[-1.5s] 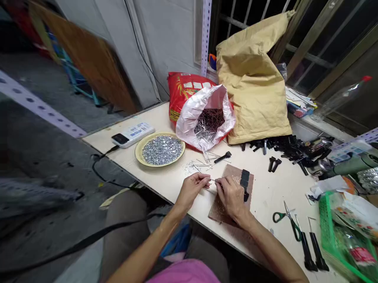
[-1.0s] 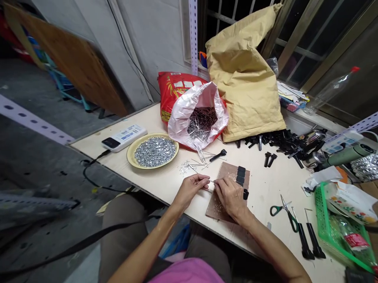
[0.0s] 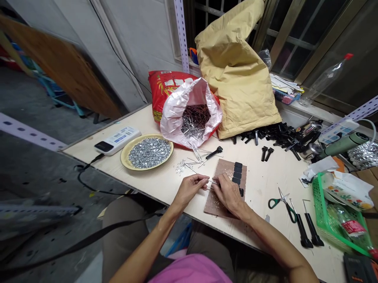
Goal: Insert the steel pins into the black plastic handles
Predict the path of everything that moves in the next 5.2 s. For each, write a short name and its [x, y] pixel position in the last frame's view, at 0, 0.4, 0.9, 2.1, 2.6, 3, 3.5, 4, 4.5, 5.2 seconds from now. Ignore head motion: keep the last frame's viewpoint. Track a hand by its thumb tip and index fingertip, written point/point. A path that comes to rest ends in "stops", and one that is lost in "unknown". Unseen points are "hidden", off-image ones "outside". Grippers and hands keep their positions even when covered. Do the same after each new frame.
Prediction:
black plastic handle with steel pin: [234, 189] [234, 191] [239, 196] [256, 196] [257, 191] hidden hidden hidden hidden hidden
black plastic handle with steel pin: [214, 153] [214, 153] [214, 153] [214, 153] [214, 153] [214, 153] [215, 152] [220, 154] [224, 166] [225, 178]
left hand: [209, 179]/[209, 179] [214, 184]/[212, 184] [221, 185]/[218, 185] [215, 190]/[224, 179] [213, 191]/[225, 179] [213, 192]/[225, 180] [193, 175]/[196, 172] [181, 168]/[184, 165] [192, 169]/[194, 171] [202, 169]/[201, 170]
right hand: [213, 183]/[212, 183] [217, 185]/[215, 188] [224, 187]/[222, 190] [237, 192]/[234, 197] [236, 194]/[234, 197] unknown

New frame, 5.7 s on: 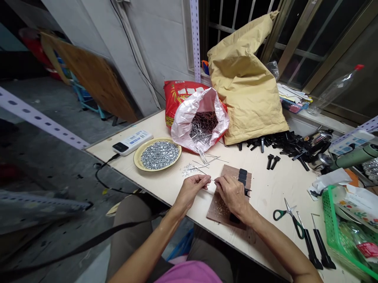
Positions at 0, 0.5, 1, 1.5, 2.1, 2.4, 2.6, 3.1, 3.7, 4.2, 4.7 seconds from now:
black plastic handle with steel pin: [239, 189] [241, 195] [242, 196] [241, 196] [263, 201] [264, 188] [263, 196] [260, 204] hidden hidden hidden
left hand: [211, 178]/[210, 179] [215, 181]/[214, 182] [217, 183]/[216, 185] [227, 187]/[226, 186] [224, 194]/[229, 182] [223, 194]/[228, 181] [223, 193]/[228, 182] [224, 193]/[227, 183] [225, 196]/[227, 185] [224, 191]/[230, 181] [225, 190]/[230, 179]
right hand: [216, 182]/[215, 183] [218, 186]/[218, 186] [221, 188]/[218, 189] [234, 191]/[231, 195] [242, 197]/[241, 200] [244, 191]/[240, 196] [241, 197]/[238, 201] [239, 206]/[237, 210] [318, 280]/[310, 273] [226, 161]/[223, 163] [241, 151]/[241, 152]

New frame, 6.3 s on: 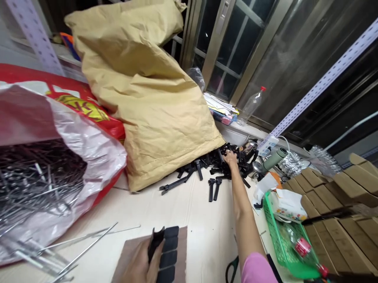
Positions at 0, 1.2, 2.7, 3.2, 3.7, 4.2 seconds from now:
bunch of black plastic handles: [156, 242] [154, 238] [125, 238] [125, 240] [114, 243] [123, 243]
left hand: [157, 242]/[158, 237] [166, 245]/[169, 239] [142, 227]/[142, 211] [152, 228]/[144, 226] [147, 234]/[145, 235] [145, 252]/[144, 240]
right hand: [223, 155]/[223, 153] [172, 208]/[164, 193] [177, 189]/[172, 184] [185, 184]/[185, 182] [195, 186]/[195, 182] [138, 263]/[132, 262]

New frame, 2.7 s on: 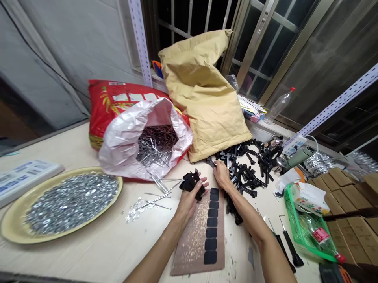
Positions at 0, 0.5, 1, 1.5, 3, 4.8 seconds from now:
bunch of black plastic handles: [193, 185] [193, 185] [191, 183] [196, 183] [148, 211] [149, 208]
left hand: [202, 180]/[199, 174] [206, 183]/[201, 181] [207, 182]/[203, 186] [210, 188]/[205, 185] [164, 212]/[157, 211] [162, 209]/[157, 204]
right hand: [216, 167]/[212, 164] [221, 165]/[221, 164] [227, 168]/[227, 166] [203, 196]/[199, 196] [178, 191]/[178, 196] [166, 172]/[167, 162]

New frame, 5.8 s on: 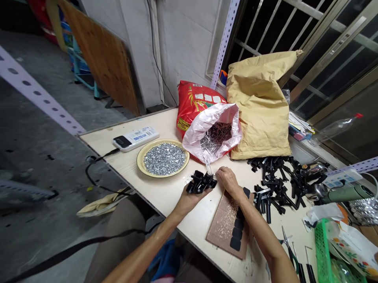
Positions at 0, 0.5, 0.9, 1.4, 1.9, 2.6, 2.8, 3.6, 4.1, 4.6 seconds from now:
bunch of black plastic handles: [201, 183] [212, 189] [210, 188] [206, 183] [202, 180] [208, 176] [200, 173] [202, 173] [211, 175] [213, 179]
thin steel pin: [215, 175] [224, 174] [217, 176] hidden hidden hidden hidden hidden hidden hidden
thin steel pin: hidden hidden hidden hidden [219, 161] [216, 171] hidden hidden hidden hidden
thin steel pin: hidden hidden hidden hidden hidden hidden hidden [223, 161] [216, 175] hidden
left hand: [208, 191]/[204, 187] [218, 195]/[215, 190] [215, 194]/[212, 190] [210, 189]/[208, 186] [211, 186]/[207, 183] [216, 183]/[212, 181] [211, 179]/[205, 179] [208, 181]/[204, 179] [212, 184]/[212, 179] [224, 185]/[220, 179]
right hand: [218, 175]/[216, 178] [230, 170]/[233, 162] [221, 173]/[218, 173] [215, 165]/[211, 164] [219, 162]/[218, 160] [222, 172]/[221, 169] [223, 170]/[220, 170] [226, 163]/[222, 164] [219, 172]/[217, 177] [234, 180]/[233, 161]

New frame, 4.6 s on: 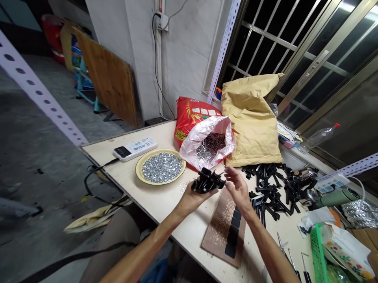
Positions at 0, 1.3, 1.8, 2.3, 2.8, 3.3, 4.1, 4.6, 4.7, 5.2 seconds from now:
bunch of black plastic handles: [207, 182] [205, 176] [207, 177] [207, 186] [214, 185] [221, 183] stops
black plastic handle with steel pin: hidden hidden hidden hidden [195, 183] [210, 189] [226, 203] [233, 209] [235, 209] [236, 212]
left hand: [217, 187]/[214, 182] [209, 173]/[209, 174] [211, 177]/[210, 175] [211, 173]/[212, 177] [203, 170]/[198, 176] [210, 179]/[212, 190] [207, 189]/[205, 192] [214, 194]/[210, 196] [214, 194]/[210, 196] [213, 197]/[212, 199]
right hand: [226, 181]/[226, 165] [207, 176]/[213, 164] [205, 179]/[204, 177] [203, 184]/[204, 179] [213, 184]/[224, 173] [213, 203]/[205, 199] [217, 197]/[211, 194] [217, 199]/[212, 198] [217, 200]/[213, 200] [216, 201]/[215, 202]

